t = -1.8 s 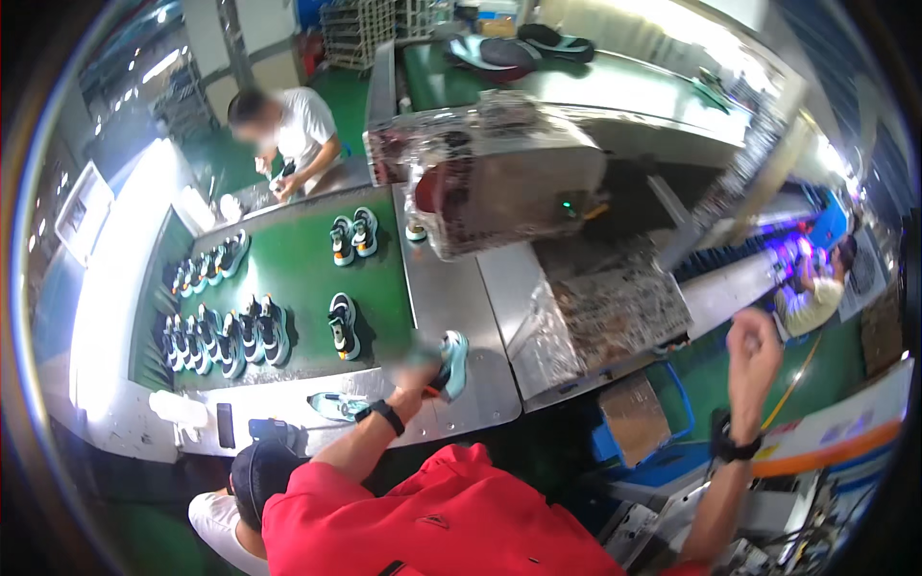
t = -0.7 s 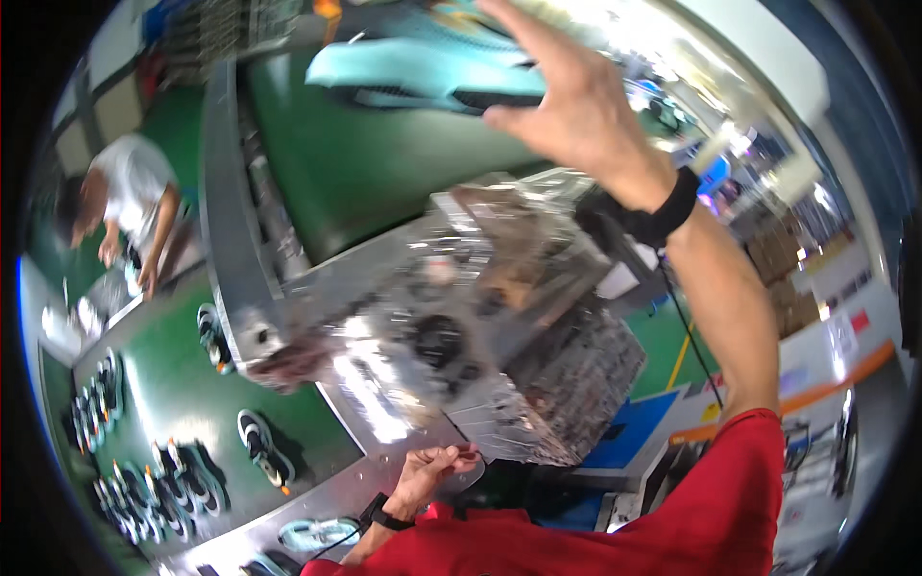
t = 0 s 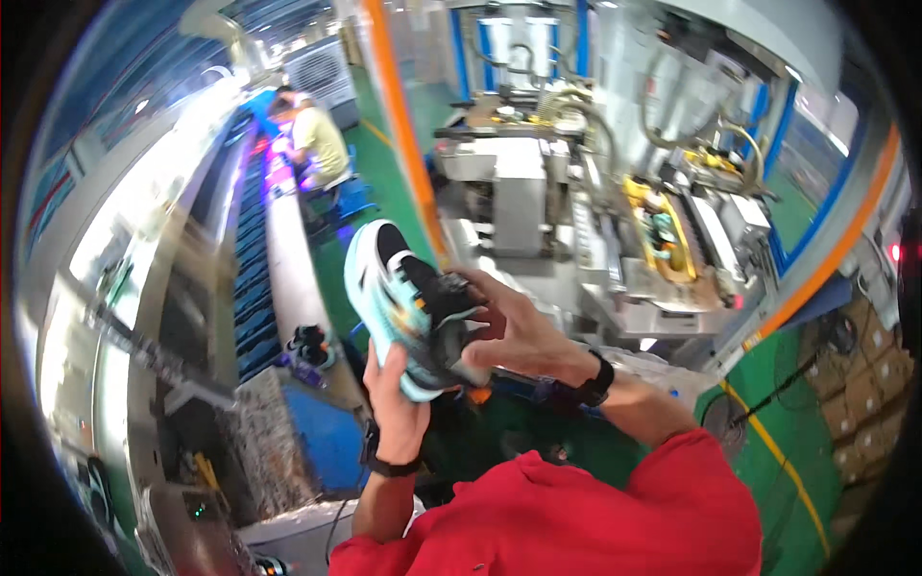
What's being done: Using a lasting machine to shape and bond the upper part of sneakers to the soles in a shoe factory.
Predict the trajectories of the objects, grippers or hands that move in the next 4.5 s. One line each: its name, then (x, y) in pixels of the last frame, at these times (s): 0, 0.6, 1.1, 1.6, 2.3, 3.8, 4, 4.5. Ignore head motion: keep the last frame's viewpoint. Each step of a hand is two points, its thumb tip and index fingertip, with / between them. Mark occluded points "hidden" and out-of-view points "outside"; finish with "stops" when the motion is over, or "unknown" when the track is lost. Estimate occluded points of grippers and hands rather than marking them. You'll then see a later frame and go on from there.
black and teal sneaker: (411, 310) (726, 288) (732, 231) (622, 224) (622, 223) hidden hidden hidden
black and teal sneaker: (663, 230) (640, 208) (635, 213) (526, 222) (535, 286) outside outside outside
left hand: (392, 345)/(397, 313) (632, 227)/(605, 222) (632, 231)/(630, 235) (488, 302)/(482, 299) (483, 348)/(483, 348) outside outside outside
right hand: (460, 360)/(449, 272) (737, 297)/(747, 286) (740, 230)/(750, 222) (622, 216)/(631, 210) (544, 360)/(544, 350) (224, 345)/(197, 339) (108, 430)/(90, 440) unknown

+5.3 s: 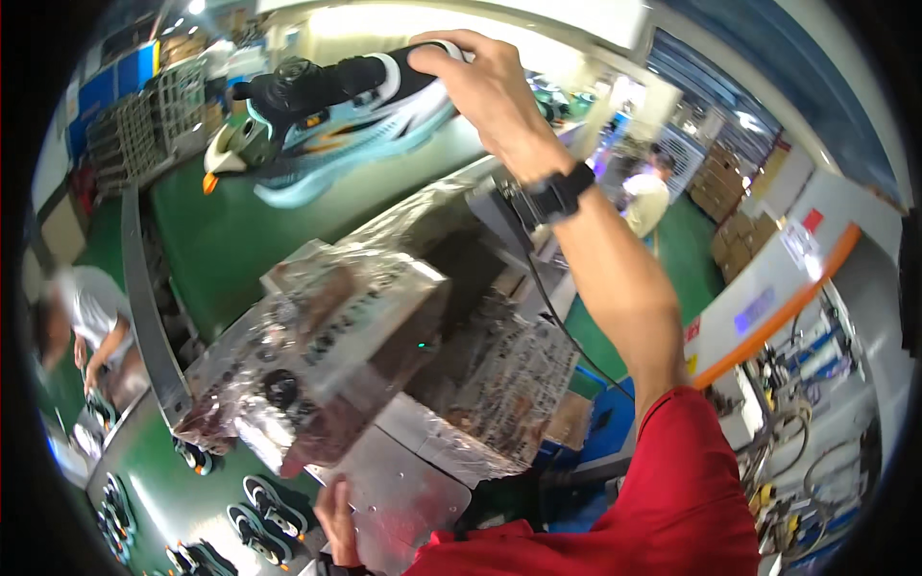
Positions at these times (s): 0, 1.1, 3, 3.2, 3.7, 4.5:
black and teal sneaker: (339, 122) (744, 566) (740, 501) (740, 501) hidden hidden
black and teal sneaker: hidden (752, 506) (675, 502) (652, 513) (503, 546) (238, 416)
black and teal sneaker: hidden hidden hidden hidden (499, 152) (423, 123)
left hand: (345, 487)/(340, 477) (743, 516)/(733, 507) (653, 504)/(646, 504) (626, 525)/(620, 521) (493, 553)/(489, 551) (247, 418)/(244, 424)
right hand: (415, 63)/(415, 56) (740, 575)/(748, 573) (621, 521)/(624, 519) (613, 519)/(612, 517) (644, 488)/(644, 485) (460, 120)/(459, 82)

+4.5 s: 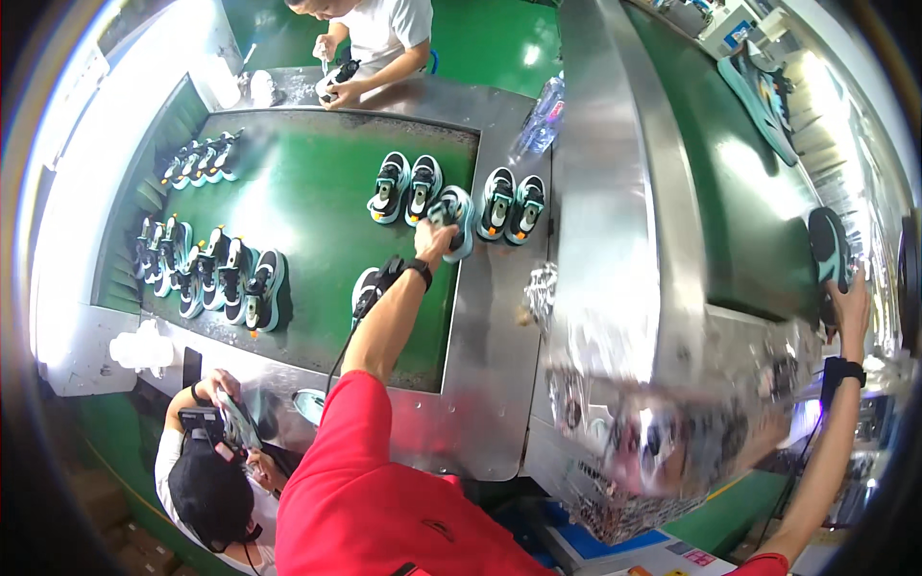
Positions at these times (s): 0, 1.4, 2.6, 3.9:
black and teal sneaker: (828, 256) outside outside outside
left hand: (456, 230)/(443, 228) outside outside outside
right hand: (839, 284)/(860, 260) outside outside outside

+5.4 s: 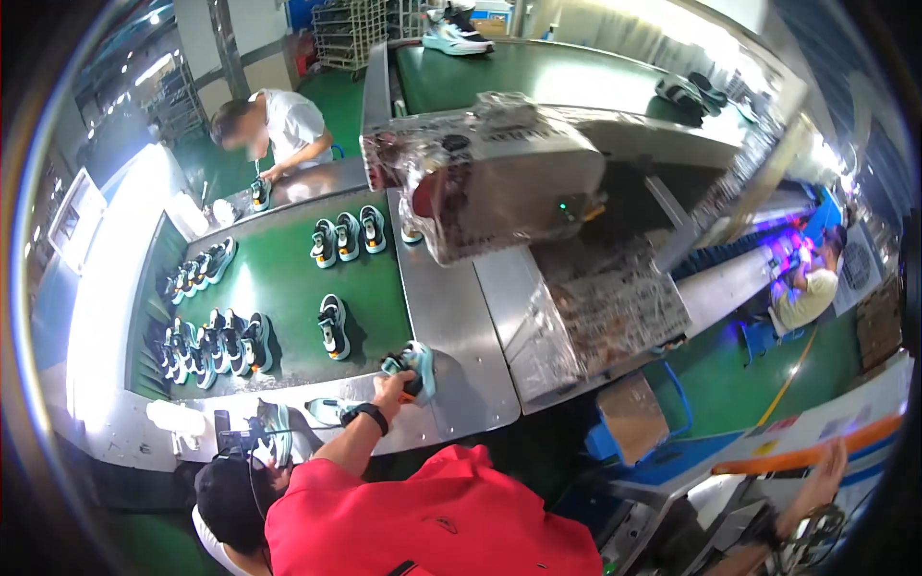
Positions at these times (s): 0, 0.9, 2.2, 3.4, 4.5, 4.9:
black and teal sneaker: (412, 372) (398, 207) hidden hidden hidden hidden
black and teal sneaker: (457, 32) (477, 23) outside outside outside outside
black and teal sneaker: hidden hidden hidden outside (700, 557) (641, 544)
left hand: (414, 371)/(407, 373) (410, 237)/(389, 226) (715, 565)/(729, 552) outside (668, 523)/(666, 522) (608, 526)/(603, 525)
right hand: (829, 460)/(836, 449) (494, 28)/(507, 27) outside outside (611, 543)/(616, 543) (670, 564)/(674, 553)

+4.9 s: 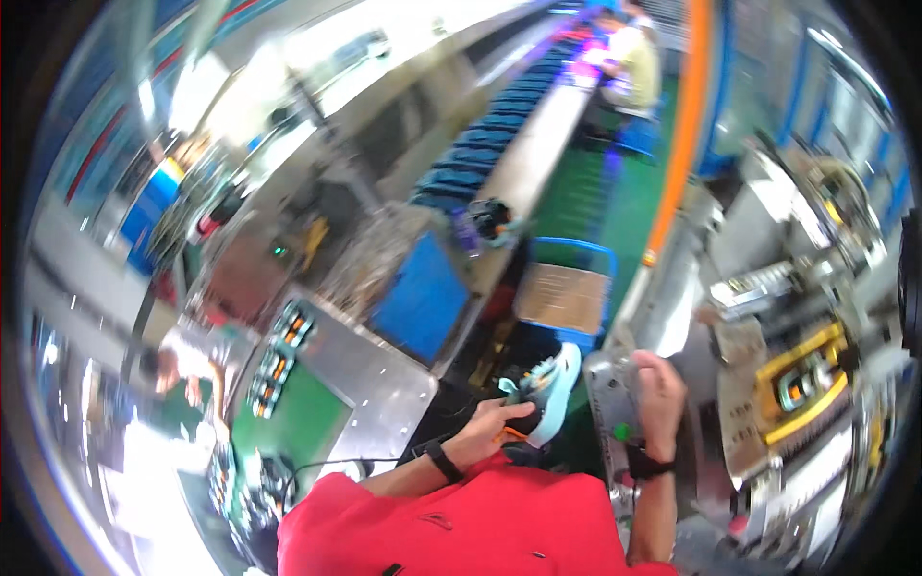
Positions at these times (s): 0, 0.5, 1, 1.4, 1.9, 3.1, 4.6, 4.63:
black and teal sneaker: hidden hidden hidden hidden hidden (820, 395) (592, 343) (590, 346)
black and teal sneaker: (545, 395) (393, 404) (312, 431) (315, 432) (303, 438) stops
black and teal sneaker: hidden (226, 206) (226, 206) (222, 198) (216, 179) (775, 513) (803, 380) (803, 380)
left hand: (529, 403)/(536, 406) (395, 412)/(401, 414) (320, 435)/(318, 440) (329, 434)/(316, 444) (313, 403)/(300, 406) (789, 405)/(784, 376) (561, 347)/(562, 346) (560, 352)/(561, 350)
right hand: (648, 378)/(642, 364) (156, 480)/(165, 396) (187, 242)/(191, 227) (225, 215)/(221, 201) (190, 166)/(186, 147) (769, 529)/(792, 526) (651, 401)/(657, 396) (641, 403)/(647, 398)

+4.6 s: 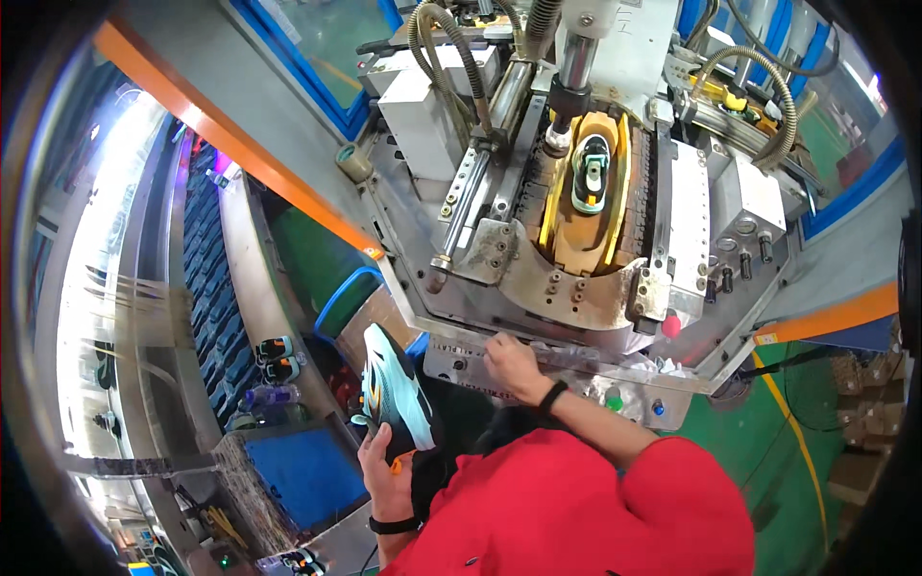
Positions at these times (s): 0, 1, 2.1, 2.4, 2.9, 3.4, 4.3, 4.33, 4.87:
black and teal sneaker: (393, 396) (403, 536) outside outside outside hidden hidden hidden hidden
black and teal sneaker: hidden hidden hidden hidden hidden outside (598, 162) (596, 160) (474, 259)
black and teal sneaker: outside outside (157, 565) outside hidden (209, 526) (743, 329) (744, 323) (607, 177)
left hand: (381, 426)/(383, 422) (412, 535)/(416, 532) (389, 574)/outside outside outside/(284, 575) (254, 499)/(229, 460) (603, 189)/(570, 169) (600, 191)/(572, 171) (474, 324)/(475, 302)
right hand: (491, 353)/(491, 346) (407, 341)/(406, 335) (146, 538)/(136, 543) (182, 570)/(160, 554) unknown

